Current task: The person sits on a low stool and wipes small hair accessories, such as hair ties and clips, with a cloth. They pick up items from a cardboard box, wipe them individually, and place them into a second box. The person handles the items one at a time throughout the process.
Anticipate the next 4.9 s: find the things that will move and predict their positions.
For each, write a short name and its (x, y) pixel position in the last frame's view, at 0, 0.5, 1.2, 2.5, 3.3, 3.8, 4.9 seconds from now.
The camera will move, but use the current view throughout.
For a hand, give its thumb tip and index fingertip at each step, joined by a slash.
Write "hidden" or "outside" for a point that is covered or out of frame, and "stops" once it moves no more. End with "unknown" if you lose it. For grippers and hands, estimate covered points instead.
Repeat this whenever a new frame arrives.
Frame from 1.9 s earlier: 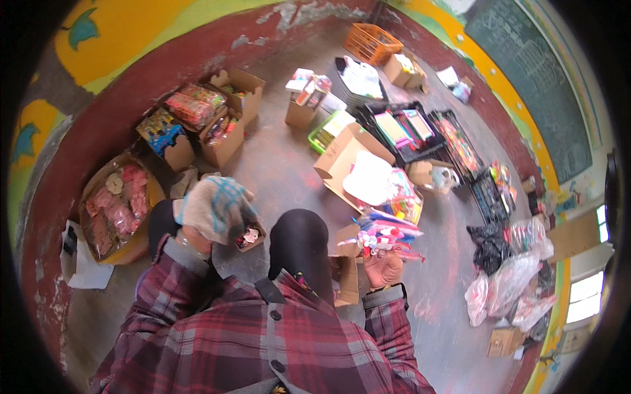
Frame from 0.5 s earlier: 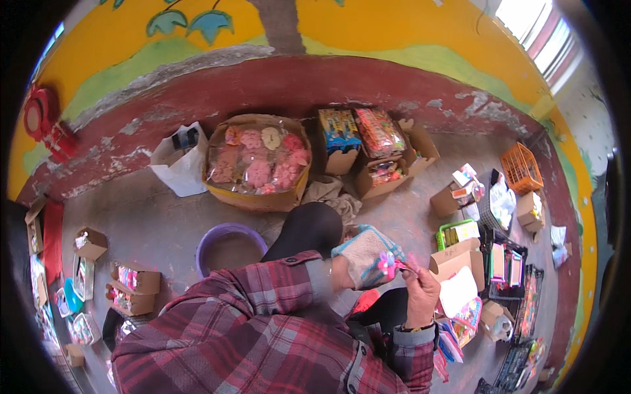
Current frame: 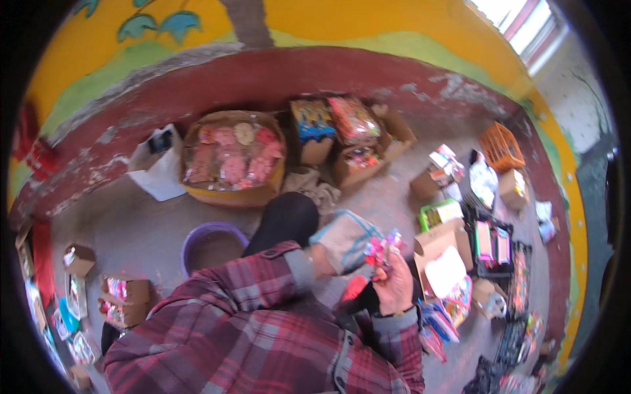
beige cloth with blue stripes: (345, 239) (341, 242) (342, 236) (347, 247) (334, 240) (321, 204) (332, 231)
bunch of pink flower hair ties: (383, 251) (374, 246) (365, 250) (369, 258) (357, 258) (371, 251) (392, 255)
left hand: (378, 255)/(383, 245) (368, 249)/(376, 242) (361, 235)/(372, 236) (367, 250)/(377, 239) (350, 228)/(352, 237) (319, 175)/(331, 186) (344, 214)/(350, 216)
right hand: (393, 251)/(388, 246) (383, 250)/(379, 250) (371, 268)/(372, 258) (379, 262)/(377, 262) (355, 265)/(350, 274) (377, 259)/(373, 271) (412, 255)/(401, 252)

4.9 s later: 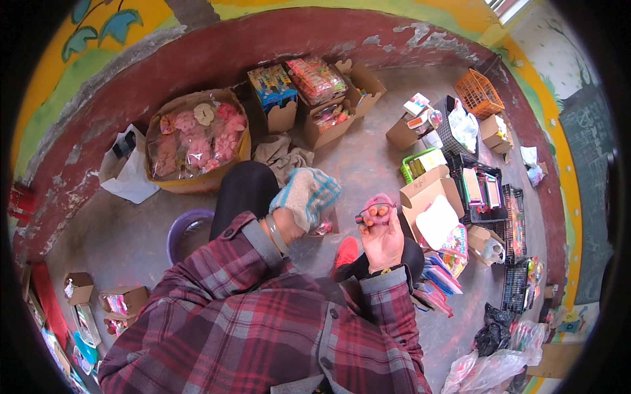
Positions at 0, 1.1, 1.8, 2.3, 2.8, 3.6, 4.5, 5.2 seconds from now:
beige cloth with blue stripes: (307, 196) (305, 205) (317, 204) (292, 171) (268, 157) (283, 163) (329, 183) (304, 178)
bunch of pink flower hair ties: (376, 212) (348, 217) (404, 242) (397, 239) (328, 215) hidden hidden hidden
left hand: (316, 175)/(324, 177) (327, 201)/(322, 193) (328, 178)/(334, 185) (304, 142)/(303, 153) (279, 143)/(286, 137) (283, 143)/(293, 147) (322, 155)/(333, 158) (287, 150)/(304, 150)
right hand: (398, 209)/(385, 208) (367, 209)/(356, 212) (426, 227)/(415, 249) (413, 214)/(403, 237) (330, 209)/(334, 206) (411, 220)/(408, 210) (362, 294)/(373, 290) (361, 295)/(364, 293)

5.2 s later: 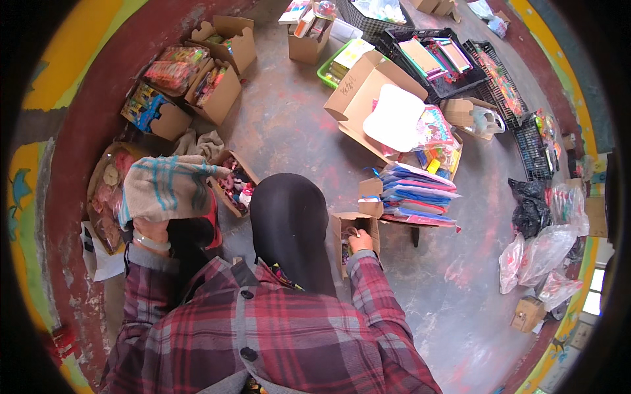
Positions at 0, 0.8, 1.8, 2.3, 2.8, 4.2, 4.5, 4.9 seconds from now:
beige cloth with blue stripes: (168, 188) (155, 196) (188, 219) (194, 211) (191, 221) (173, 207) (172, 207) (166, 209)
bunch of yellow beaded hair ties: hidden (387, 249) (213, 251) (204, 255) (212, 212) (247, 193) (262, 212) (284, 189)
left hand: (134, 180)/(149, 166) (139, 178)/(157, 170) (211, 226)/(221, 199) (190, 195)/(204, 193) (206, 213)/(207, 192) (157, 191)/(174, 187) stops
right hand: (350, 237)/(354, 233) (394, 255)/(390, 236) (219, 251)/(202, 238) (200, 249)/(197, 245) (211, 216)/(207, 204) (271, 182)/(238, 172) (275, 197)/(256, 190) (273, 199)/(289, 151)

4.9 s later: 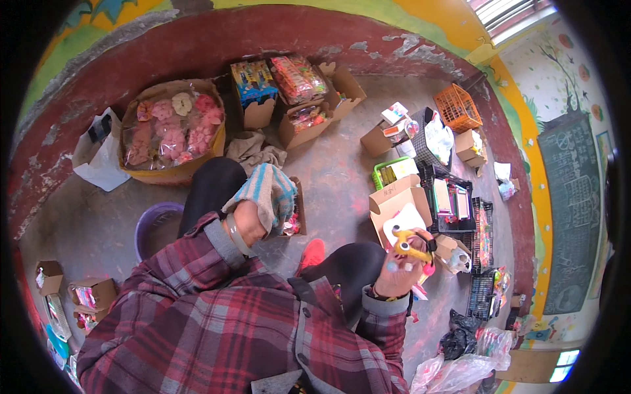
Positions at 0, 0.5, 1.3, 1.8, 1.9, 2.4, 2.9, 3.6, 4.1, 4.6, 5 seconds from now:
beige cloth with blue stripes: (266, 194) (232, 155) (242, 162) (293, 192) (305, 198) (307, 199) (293, 194) (293, 195) (290, 205) (293, 206) (279, 196)
bunch of yellow beaded hair ties: (412, 248) (308, 212) hidden hidden hidden hidden hidden hidden hidden hidden hidden
pink ring hair tie: hidden hidden hidden hidden hidden hidden hidden (369, 306) (370, 253) (352, 236) (337, 220)
black spiral hair tie: hidden hidden hidden hidden hidden hidden hidden (361, 309) (366, 279) (318, 262) (328, 274)
left hand: (266, 171)/(285, 185) (233, 133)/(251, 134) (251, 148)/(263, 145) (312, 177)/(315, 185) (321, 191)/(324, 189) (319, 186)/(324, 190) (308, 182)/(311, 181) (311, 182)/(320, 189) (289, 185)/(311, 192) (315, 215)/(321, 209) (289, 182)/(299, 193)
right hand: (410, 251)/(421, 234) (308, 212)/(305, 211) (316, 205)/(314, 200) (383, 304)/(378, 302) (363, 313)/(359, 312) (328, 296)/(336, 296) (321, 288)/(327, 291) (373, 304)/(366, 299) (377, 254)/(368, 254) (319, 230)/(312, 225) (333, 247)/(322, 244)

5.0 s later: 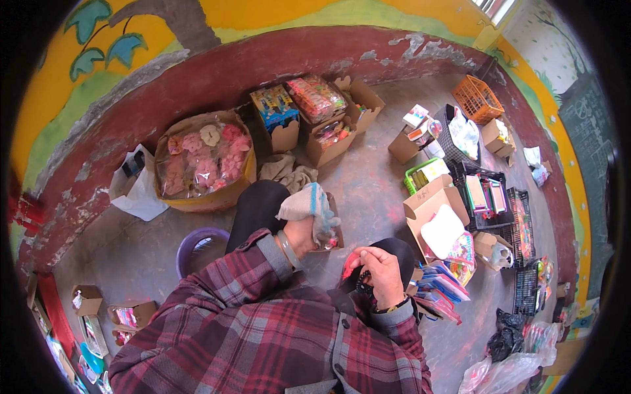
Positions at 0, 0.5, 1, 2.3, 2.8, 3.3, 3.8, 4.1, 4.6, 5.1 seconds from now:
beige cloth with blue stripes: (311, 210) (317, 208) (294, 198) (296, 237) (309, 229) (321, 238) (308, 233) (306, 223) (297, 208) (267, 176)
pink ring hair tie: (365, 226) (343, 208) (363, 212) hidden hidden hidden hidden hidden hidden hidden
black spiral hair tie: (364, 280) (360, 263) (360, 246) (329, 252) (359, 227) (331, 234) (324, 225) (320, 220) (338, 205) hidden
left hand: (318, 196)/(328, 205) (316, 191)/(343, 192) (310, 194)/(321, 182) (339, 223)/(349, 222) (348, 209)/(356, 214) (334, 202)/(349, 210) (320, 203)/(309, 223) (323, 190)/(339, 196) (310, 182)/(325, 182) (270, 148)/(282, 138)
right hand: (366, 253)/(355, 252) (363, 232)/(363, 225) (363, 216)/(359, 219) (334, 218)/(324, 208) (375, 223)/(375, 200) (371, 226)/(381, 205) (381, 246)/(376, 240) (377, 240)/(374, 233) (337, 221)/(341, 213) (332, 209)/(331, 210)

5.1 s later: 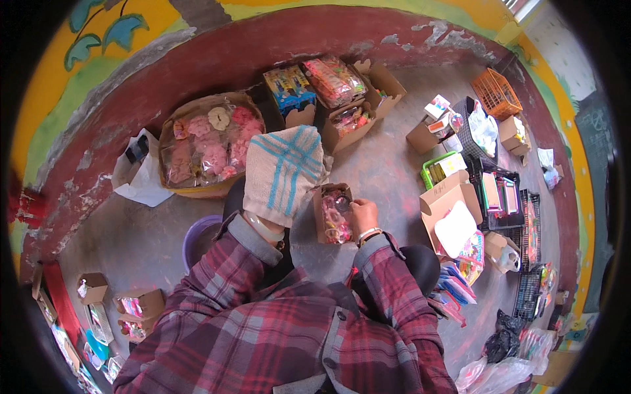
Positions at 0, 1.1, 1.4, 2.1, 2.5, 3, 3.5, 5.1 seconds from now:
beige cloth with blue stripes: (284, 172) (355, 217) (360, 221) (354, 220) (352, 220) (348, 220) (358, 238) (331, 222)
bunch of orange beaded hair ties: hidden hidden hidden hidden hidden (403, 310) (441, 278) (381, 263)
teal hair tie with white beads: hidden hidden hidden hidden hidden (388, 314) (415, 279) (363, 215)
left hand: (288, 141)/(302, 129) (375, 203)/(382, 201) (376, 207)/(382, 204) (375, 205)/(381, 202) (372, 207)/(379, 203) (373, 207)/(382, 202) (364, 200)/(401, 229) (336, 184)/(360, 196)
right hand: (349, 202)/(347, 202) (389, 310)/(390, 306) (372, 299)/(377, 300) (360, 298)/(365, 292) (372, 298)/(371, 295) (405, 314)/(405, 306) (454, 279)/(439, 272) (387, 232)/(382, 233)

